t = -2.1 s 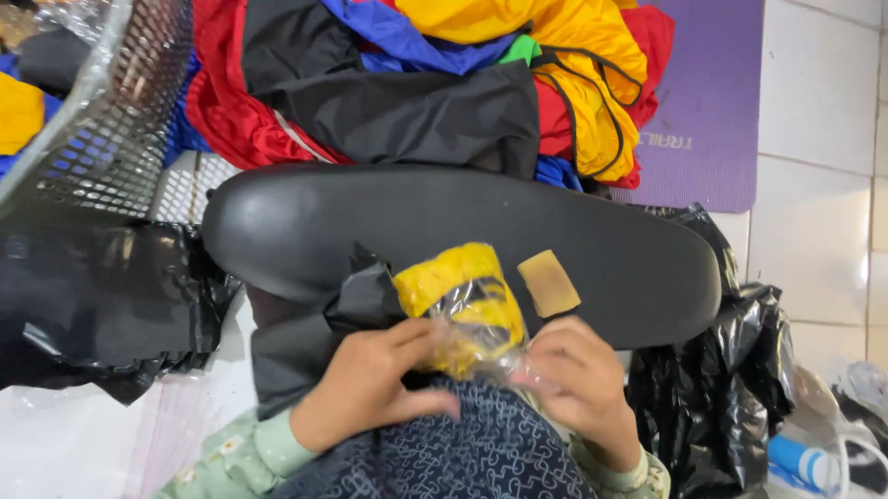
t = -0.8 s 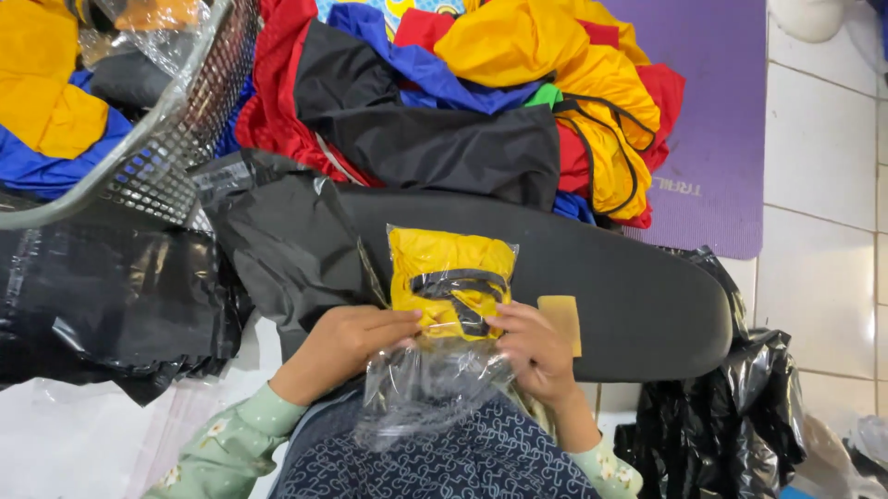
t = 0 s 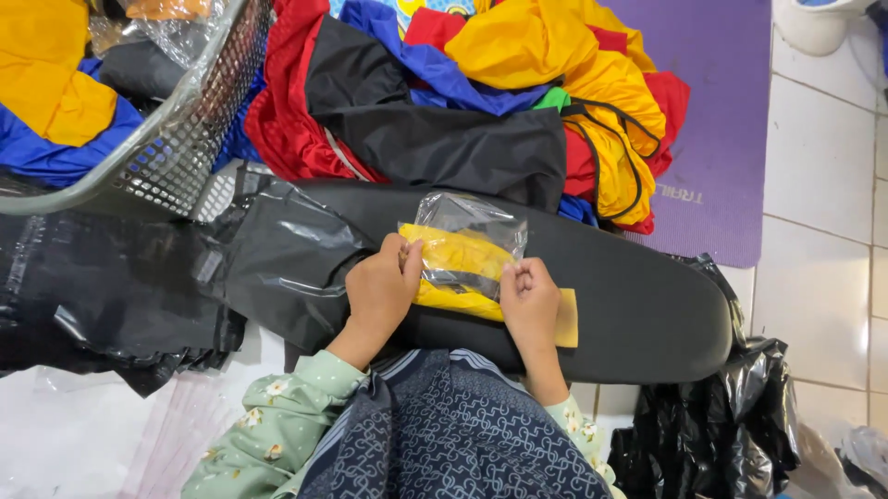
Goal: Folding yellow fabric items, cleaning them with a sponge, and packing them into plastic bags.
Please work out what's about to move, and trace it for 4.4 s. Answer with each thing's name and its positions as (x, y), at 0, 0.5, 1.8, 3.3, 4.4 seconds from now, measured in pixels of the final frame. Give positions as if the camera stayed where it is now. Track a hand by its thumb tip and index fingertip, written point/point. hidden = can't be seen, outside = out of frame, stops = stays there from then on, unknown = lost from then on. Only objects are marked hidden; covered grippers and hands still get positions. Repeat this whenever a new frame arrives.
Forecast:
yellow fabric item in clear plastic bag: (458, 270) (461, 278) (471, 275) (478, 282) (476, 274)
left hand: (420, 245)/(403, 258) (416, 224)/(411, 234) (396, 268)/(418, 281) (437, 292)/(418, 304) (435, 300)/(419, 261)
right hand: (508, 268)/(510, 277) (525, 274)/(509, 248) (508, 302)/(504, 312) (534, 300)/(538, 301) (448, 282)/(445, 242)

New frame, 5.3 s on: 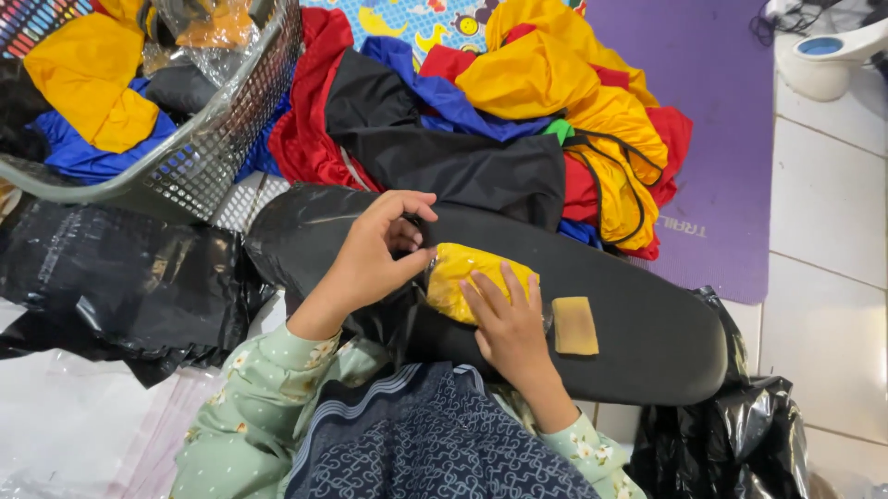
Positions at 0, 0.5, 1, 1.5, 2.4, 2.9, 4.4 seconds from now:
yellow fabric item in clear plastic bag: (479, 284) (555, 260) (631, 312) (594, 304) (571, 328) (511, 360) (531, 338)
black plastic mailer bag: (330, 252) (411, 274) (413, 277) (410, 301) (411, 214) (438, 223) (420, 246)
left hand: (434, 250)/(430, 218) (418, 235)/(423, 189) (438, 390)/(461, 383) (405, 244)/(412, 217) (468, 281)/(461, 275) (465, 315)/(492, 303) (490, 304)/(499, 279)
right hand: (485, 325)/(461, 281) (546, 290)/(550, 272) (622, 332)/(632, 310) (587, 324)/(586, 309) (578, 356)/(586, 329) (527, 362)/(521, 339) (502, 371)/(528, 341)

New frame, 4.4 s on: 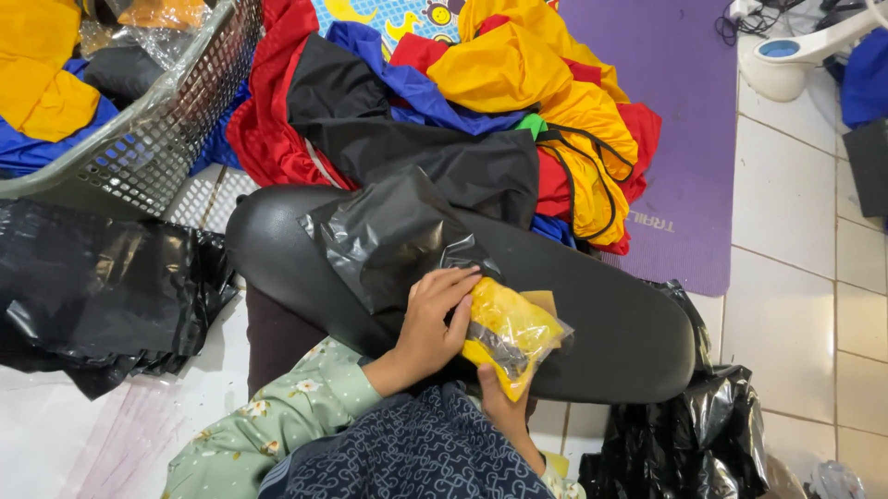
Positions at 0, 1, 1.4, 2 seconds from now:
yellow fabric item in clear plastic bag: (511, 334) (486, 340) (483, 354) (470, 371)
black plastic mailer bag: (395, 243) (405, 247) (395, 254) (399, 267)
left hand: (469, 302)/(479, 276) (454, 327)/(499, 296) (475, 346)/(493, 316) (461, 368)/(484, 348)
right hand: (481, 368)/(508, 336) (497, 357)/(518, 321) (483, 346)/(480, 331) (477, 353)/(473, 337)

